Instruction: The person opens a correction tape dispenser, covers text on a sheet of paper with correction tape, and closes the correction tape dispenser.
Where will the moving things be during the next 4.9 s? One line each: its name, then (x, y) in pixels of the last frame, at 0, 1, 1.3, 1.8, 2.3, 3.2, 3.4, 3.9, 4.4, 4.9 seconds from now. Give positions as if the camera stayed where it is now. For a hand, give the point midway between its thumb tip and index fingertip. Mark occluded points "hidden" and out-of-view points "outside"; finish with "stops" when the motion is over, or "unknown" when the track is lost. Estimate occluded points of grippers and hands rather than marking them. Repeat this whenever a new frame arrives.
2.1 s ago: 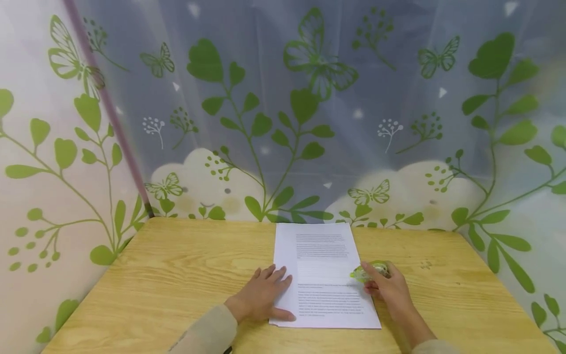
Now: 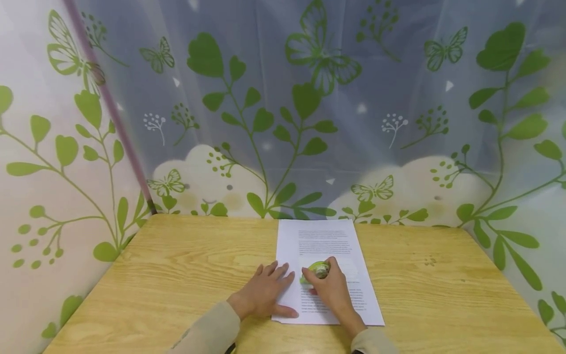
green correction tape dispenser: (317, 270) (316, 270) (317, 271) (322, 270) (325, 271) (334, 272) (335, 272) (339, 271) (345, 272) (350, 273)
right hand: (311, 263) (310, 263) (311, 263) (314, 264) (317, 264) (326, 266) (327, 265) (331, 266) (336, 266) (341, 266)

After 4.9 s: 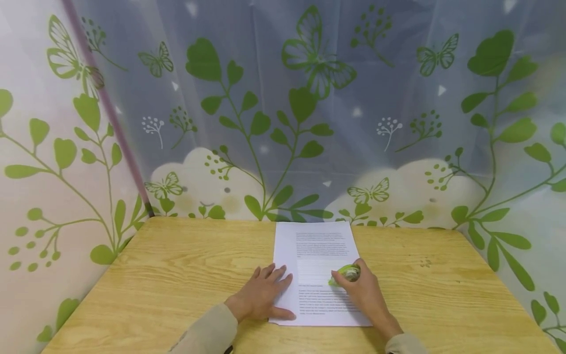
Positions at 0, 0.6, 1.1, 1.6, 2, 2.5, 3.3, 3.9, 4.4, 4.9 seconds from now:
green correction tape dispenser: (347, 274) (352, 275) (357, 274) (360, 274) (365, 274) (369, 273) (372, 274) (375, 274) stops
right hand: (338, 268) (342, 268) (347, 268) (350, 267) (353, 267) (357, 267) (360, 268) (363, 268) stops

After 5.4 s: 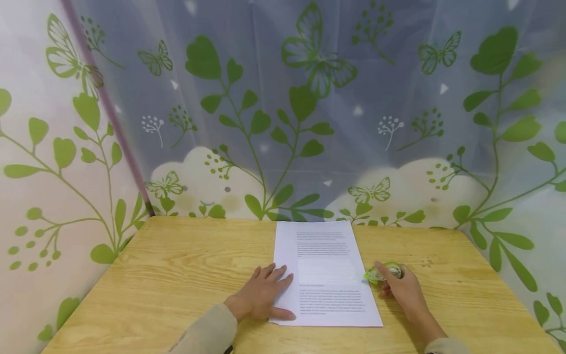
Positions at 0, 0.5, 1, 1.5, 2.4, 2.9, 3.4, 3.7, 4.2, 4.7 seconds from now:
green correction tape dispenser: (384, 273) (376, 270) (325, 273) (318, 275) (317, 274) (321, 274) (327, 274) (330, 274) (336, 275) (340, 276)
right hand: (377, 262) (369, 257) (319, 261) (311, 266) (310, 268) (315, 268) (320, 268) (323, 269) (329, 269) (332, 270)

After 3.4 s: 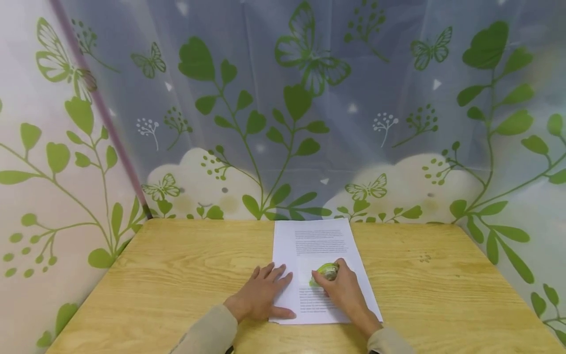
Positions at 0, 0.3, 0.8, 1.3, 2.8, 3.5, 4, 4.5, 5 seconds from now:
green correction tape dispenser: (325, 272) (328, 273) (335, 273) (339, 274) (338, 273) (346, 270) (349, 262) (345, 252) (333, 255)
right hand: (319, 267) (322, 267) (328, 267) (330, 268) (331, 266) (342, 257) (348, 248) (347, 242) (334, 241)

